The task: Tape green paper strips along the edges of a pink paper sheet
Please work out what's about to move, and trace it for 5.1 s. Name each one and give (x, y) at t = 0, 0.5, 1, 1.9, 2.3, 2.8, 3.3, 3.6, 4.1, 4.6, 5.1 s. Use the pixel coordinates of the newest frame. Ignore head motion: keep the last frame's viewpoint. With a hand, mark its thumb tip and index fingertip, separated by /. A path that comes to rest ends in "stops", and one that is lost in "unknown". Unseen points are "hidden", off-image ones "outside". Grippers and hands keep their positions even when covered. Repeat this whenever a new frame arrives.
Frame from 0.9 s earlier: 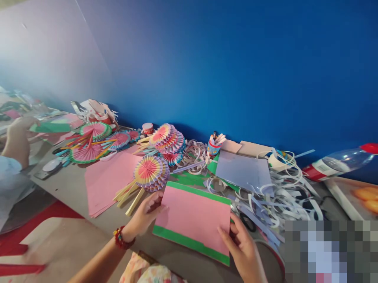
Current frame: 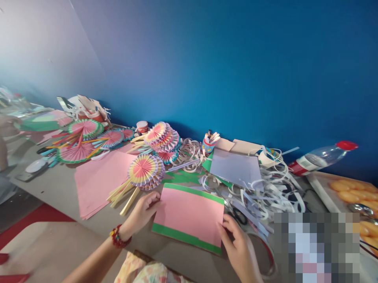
pink paper sheet with green borders: (190, 216) (191, 217) (192, 223) (192, 217) (191, 218) (191, 219) (193, 215) (202, 225) stops
light green paper square: hidden hidden hidden (76, 180) (76, 180) (79, 180) (100, 154) (207, 223) (190, 190) (176, 192) (212, 185)
light green paper square: hidden hidden hidden hidden hidden hidden hidden hidden (228, 186) (233, 170) (234, 171)
left hand: (164, 201)/(158, 207) (159, 199)/(157, 203) (154, 199)/(161, 201) (165, 205)/(168, 200) (119, 172)/(121, 169) (91, 167)/(79, 166) (110, 165)/(105, 167) (182, 183)/(178, 187) (177, 177)/(171, 184) (165, 185)/(162, 187) (175, 192)/(178, 188)
right hand: (219, 224)/(220, 219) (222, 223)/(222, 227) (231, 223)/(228, 227) (222, 220)/(222, 207) (221, 222)/(221, 207) (222, 222)/(221, 208) (223, 218)/(222, 204) (235, 248)/(217, 216) (244, 197)/(240, 197) (249, 177)/(256, 168) (233, 205)/(233, 197)

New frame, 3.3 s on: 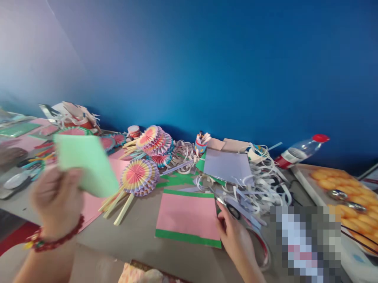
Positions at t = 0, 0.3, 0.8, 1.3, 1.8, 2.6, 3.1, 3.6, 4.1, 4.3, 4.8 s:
pink paper sheet with green borders: (188, 217) (195, 225) (195, 225) (195, 225) (195, 225) (190, 218) (190, 219) (187, 173) stops
light green paper square: (89, 164) (201, 224) (184, 192) (170, 196) (205, 185) (241, 215) (252, 220) (231, 218) (199, 218) (187, 219) (186, 215)
light green paper square: hidden hidden (221, 184) (225, 169) stops
left hand: (100, 174)/(96, 176) (175, 186)/(172, 190) (171, 180)/(166, 188) (159, 189)/(157, 192) (170, 196)/(173, 191) (190, 208)/(194, 193) (197, 193)/(200, 196) (198, 154)/(200, 155) (181, 231)/(185, 230) (171, 228)/(176, 228) (167, 228)/(169, 232)
right hand: (218, 217)/(217, 203) (230, 244)/(212, 216) (236, 194)/(232, 194) (240, 174)/(246, 165) (226, 203)/(226, 195) (266, 230)/(264, 225) (282, 241)/(277, 234) (257, 234)/(253, 221) (221, 228)/(218, 212) (207, 243)/(204, 226) (203, 240)/(200, 244)

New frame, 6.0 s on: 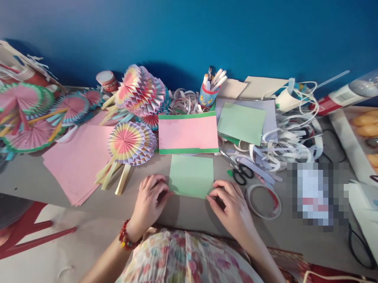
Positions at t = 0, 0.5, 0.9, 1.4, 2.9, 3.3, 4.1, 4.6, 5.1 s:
left hand: (170, 190)/(168, 193) (168, 190)/(168, 193) (169, 190)/(167, 193) (168, 190)/(167, 190) (166, 193)/(186, 189) (171, 195)/(190, 196) (165, 203)/(178, 196) (156, 204)/(170, 195) (158, 204)/(169, 193)
right hand: (212, 196)/(213, 200) (212, 195)/(214, 200) (212, 195)/(214, 201) (212, 195)/(214, 200) (213, 196)/(214, 200) (213, 196)/(213, 196) (211, 212)/(204, 197) (220, 210)/(213, 197) (213, 202)/(206, 200)

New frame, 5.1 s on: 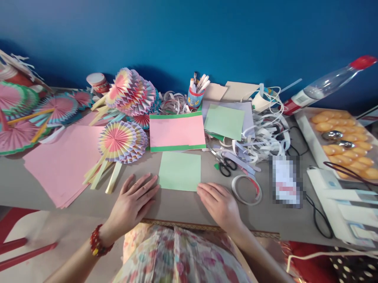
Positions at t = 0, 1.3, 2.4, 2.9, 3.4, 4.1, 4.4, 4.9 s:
light green paper square: (180, 171) (189, 175) (186, 175) (187, 171) stops
left hand: (150, 200)/(161, 188) (170, 189)/(179, 175) (170, 185)/(168, 188) (171, 181)/(166, 184) stops
right hand: (202, 193)/(196, 191) (199, 197)/(195, 194) (202, 188)/(206, 193) (201, 182)/(206, 185) (200, 182)/(206, 185) (201, 182)/(205, 185) (201, 182)/(205, 185) (204, 181)/(209, 186)

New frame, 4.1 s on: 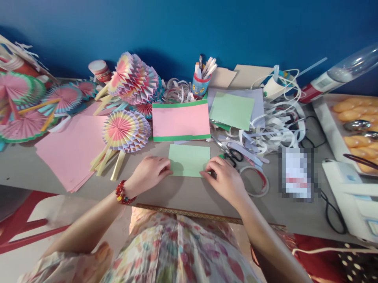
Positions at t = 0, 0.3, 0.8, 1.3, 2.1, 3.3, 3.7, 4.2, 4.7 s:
left hand: (173, 170)/(166, 173) (172, 169)/(166, 173) (172, 169)/(166, 172) (172, 169)/(166, 172) (171, 169)/(166, 172) (170, 178)/(187, 175) (175, 201)/(188, 175) (175, 203)/(187, 175) (163, 202)/(173, 175)
right hand: (204, 171)/(208, 174) (204, 171)/(208, 174) (207, 170)/(212, 175) (207, 173)/(212, 176) (207, 174)/(211, 177) (209, 174)/(206, 173) (205, 180)/(190, 177) (217, 187)/(202, 178) (221, 188)/(205, 178)

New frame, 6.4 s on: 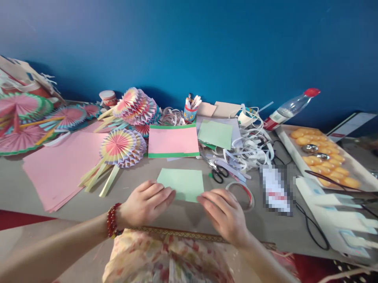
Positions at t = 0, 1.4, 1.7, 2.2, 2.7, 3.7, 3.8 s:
left hand: (170, 196)/(177, 195) (167, 186)/(163, 188) stops
right hand: (205, 202)/(198, 200) (189, 190)/(192, 191) (190, 190)/(192, 191) (190, 191)/(192, 191) (190, 191)/(192, 191) (198, 192)/(199, 195) (198, 192)/(200, 195)

